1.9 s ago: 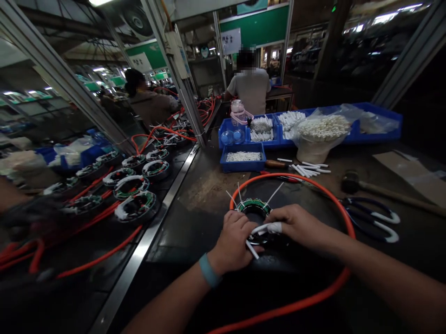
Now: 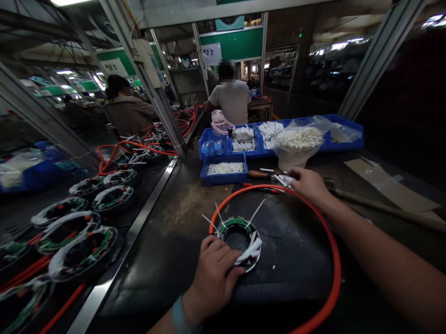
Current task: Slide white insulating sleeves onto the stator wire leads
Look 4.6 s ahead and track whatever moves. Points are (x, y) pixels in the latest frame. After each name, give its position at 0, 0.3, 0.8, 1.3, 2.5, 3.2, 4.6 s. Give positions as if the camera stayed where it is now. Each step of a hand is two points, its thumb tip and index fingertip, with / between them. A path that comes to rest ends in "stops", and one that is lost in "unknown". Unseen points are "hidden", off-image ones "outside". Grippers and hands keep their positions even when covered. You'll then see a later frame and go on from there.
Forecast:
stator ring with orange cable: (237, 244) (239, 244) (238, 248) (239, 248) (241, 259) stops
white insulating sleeve: (286, 179) (285, 180) (267, 260) (249, 293) (245, 278) (243, 287) (243, 289)
left hand: (244, 267)/(245, 262) (246, 271)/(245, 255) (255, 280)/(245, 253) (246, 277)/(245, 253) (245, 284)/(254, 262) (247, 287)/(252, 274) (250, 285)/(251, 278)
right hand: (285, 186)/(282, 185) (293, 185)/(291, 183) (288, 265)/(278, 262) (269, 301)/(247, 294) (274, 266)/(258, 261) (268, 258)/(262, 266) (274, 279)/(257, 272)

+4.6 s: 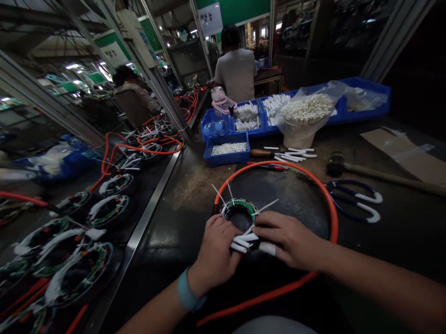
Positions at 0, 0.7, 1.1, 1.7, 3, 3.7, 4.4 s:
white cable tie: hidden hidden hidden hidden (273, 272) (254, 244) (251, 232)
left hand: (245, 245)/(246, 240) (245, 243)/(247, 242) (243, 243)/(249, 224) (243, 239)/(252, 226) (245, 239)/(252, 225) (243, 240)/(253, 230) (242, 241)/(255, 233)
right hand: (265, 240)/(250, 235) (258, 226)/(250, 227) (255, 237)/(247, 238) (274, 188)/(271, 186) outside (256, 253)/(258, 245) (255, 241)/(253, 244)

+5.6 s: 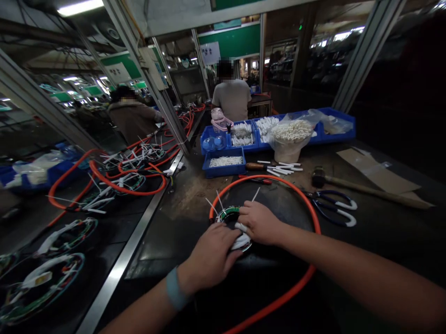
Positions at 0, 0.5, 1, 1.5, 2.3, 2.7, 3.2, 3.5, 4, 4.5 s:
stator ring with orange cable: (233, 229) (241, 224) (243, 228) (246, 226) (244, 224) (246, 225) (245, 224) (245, 225) (241, 223) (241, 224)
white cable tie: hidden hidden hidden (275, 231) (251, 243) (261, 247) (261, 247) (212, 235) (208, 224) (210, 229)
left hand: (240, 248)/(242, 237) (252, 240)/(244, 241) (237, 244)/(235, 239) (247, 242)/(249, 238) (249, 237)/(253, 218) (250, 239)/(258, 233) (249, 239)/(259, 233) (249, 239)/(259, 233) (250, 242)/(248, 242) (256, 245)/(247, 242)
right hand: (237, 226)/(243, 228) (296, 140)/(295, 134) unknown

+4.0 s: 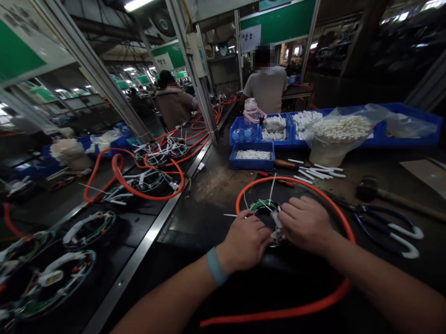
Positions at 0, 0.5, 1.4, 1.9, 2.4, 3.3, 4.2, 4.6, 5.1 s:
white cable tie: hidden hidden hidden (320, 186) (300, 211) (265, 254) (257, 256) (260, 258) (261, 221)
blue and white handled scissors: (378, 225) (378, 225) (378, 225) (378, 225) (378, 225) (378, 225) (378, 225) (378, 225) (390, 233)
left hand: (272, 244)/(270, 244) (278, 249)/(269, 243) (270, 245)/(273, 233) (271, 246)/(278, 231) (271, 243)/(276, 234) (273, 241)/(283, 237) (272, 243)/(267, 244) (271, 240)/(266, 244) (262, 247)/(262, 238)
right hand: (281, 229)/(286, 238) (271, 227)/(274, 233) (345, 144)/(340, 141) (344, 209)/(338, 204) unknown

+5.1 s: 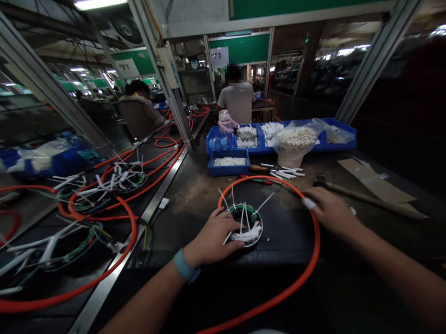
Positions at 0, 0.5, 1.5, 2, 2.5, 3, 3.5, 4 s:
blue and white handled scissors: (335, 214) (344, 220) (287, 229) (276, 228) (285, 237) (256, 214) (253, 213) (271, 236)
left hand: (244, 247)/(244, 238) (247, 246)/(245, 240) (256, 207)/(258, 187) (261, 206)/(260, 206) (231, 177)/(232, 177) (234, 202)/(236, 202) (227, 206)/(231, 208) (238, 228)/(243, 225)
right hand: (307, 208)/(298, 200) (344, 222)/(330, 206) (298, 232)/(287, 226) (286, 231)/(277, 224) (290, 239)/(279, 225) (263, 209)/(259, 210) (262, 211)/(256, 212) (284, 231)/(274, 232)

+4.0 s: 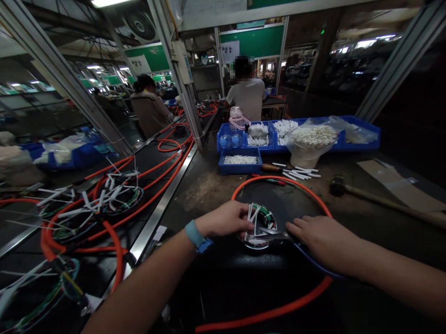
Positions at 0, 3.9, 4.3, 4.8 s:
stator ring with orange cable: (256, 227) (166, 212) (219, 218) (200, 192)
blue and white handled scissors: (291, 238) (350, 225) (350, 225) hidden
left hand: (255, 228)/(259, 225) (110, 229)/(154, 214) (159, 219)/(198, 231) (166, 188)/(188, 193)

